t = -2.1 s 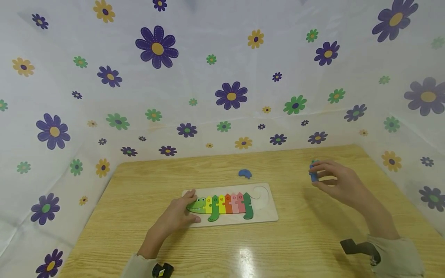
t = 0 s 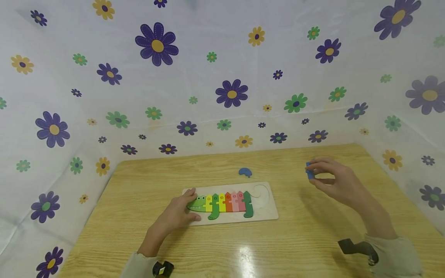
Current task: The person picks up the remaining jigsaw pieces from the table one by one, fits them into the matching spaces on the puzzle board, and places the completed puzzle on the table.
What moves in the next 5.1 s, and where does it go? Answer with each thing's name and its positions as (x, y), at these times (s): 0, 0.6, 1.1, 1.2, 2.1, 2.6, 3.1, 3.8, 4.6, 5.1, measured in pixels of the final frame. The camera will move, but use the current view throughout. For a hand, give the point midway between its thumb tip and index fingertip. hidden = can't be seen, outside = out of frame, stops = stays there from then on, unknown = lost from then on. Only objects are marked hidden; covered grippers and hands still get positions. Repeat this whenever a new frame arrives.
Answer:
blue jigsaw piece: (309, 171) (304, 172) (301, 172) (301, 172) (293, 175) (287, 178) (282, 179) (274, 183) (268, 187) (264, 190)
right hand: (307, 176) (302, 177) (298, 177) (297, 177) (291, 179) (285, 183) (281, 184) (272, 187) (266, 191) (263, 192)

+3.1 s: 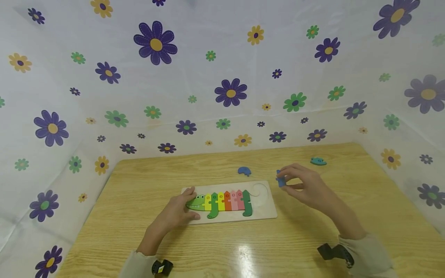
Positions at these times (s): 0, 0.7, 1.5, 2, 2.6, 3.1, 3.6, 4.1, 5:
blue jigsaw piece: (281, 178) (273, 182) (267, 186) (263, 189) (260, 190) (257, 194) (254, 197) (254, 200) (255, 201)
right hand: (280, 183) (271, 186) (265, 190) (261, 191) (260, 194) (258, 197) (257, 199) (256, 201) (255, 203)

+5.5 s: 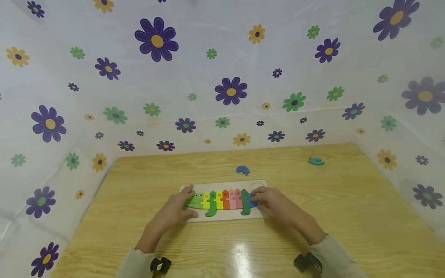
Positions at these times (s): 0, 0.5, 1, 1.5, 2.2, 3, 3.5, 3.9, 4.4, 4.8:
right hand: (254, 201) (261, 193) (269, 173) (282, 163) (299, 152) (317, 148) (317, 149) (314, 153) (311, 157) (309, 160)

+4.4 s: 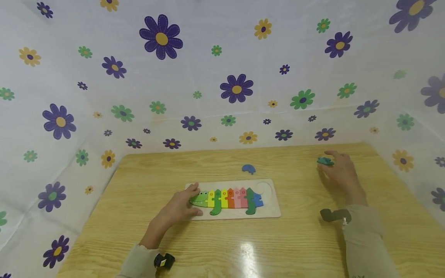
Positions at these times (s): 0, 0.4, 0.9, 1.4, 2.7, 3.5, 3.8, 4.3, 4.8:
teal jigsaw piece: (325, 161) (325, 161) (325, 164) (327, 165) (332, 163) (334, 159) (330, 159) (325, 162) (321, 163)
right hand: (320, 157) (318, 159) (318, 162) (318, 164) (322, 162) (324, 159) (321, 160) (316, 162) (313, 164)

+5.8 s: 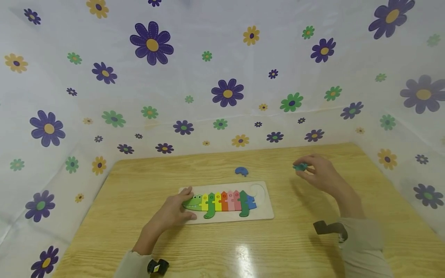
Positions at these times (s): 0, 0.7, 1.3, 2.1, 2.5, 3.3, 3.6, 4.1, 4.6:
teal jigsaw piece: (300, 167) (291, 170) (285, 171) (279, 173) (276, 175) (271, 179) (269, 181) (267, 184) (264, 186)
right hand: (294, 169) (286, 174) (281, 174) (275, 176) (273, 178) (268, 182) (267, 184) (264, 186) (261, 188)

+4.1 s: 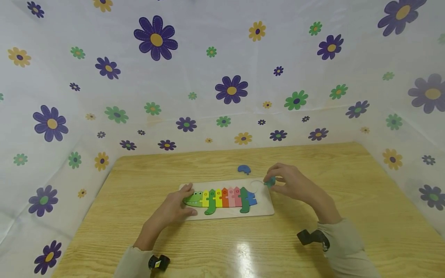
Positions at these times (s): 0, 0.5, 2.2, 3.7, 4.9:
teal jigsaw piece: (270, 182) (267, 185) (261, 192) (261, 194) (259, 196)
right hand: (267, 185) (264, 187) (258, 194) (258, 196) (260, 187)

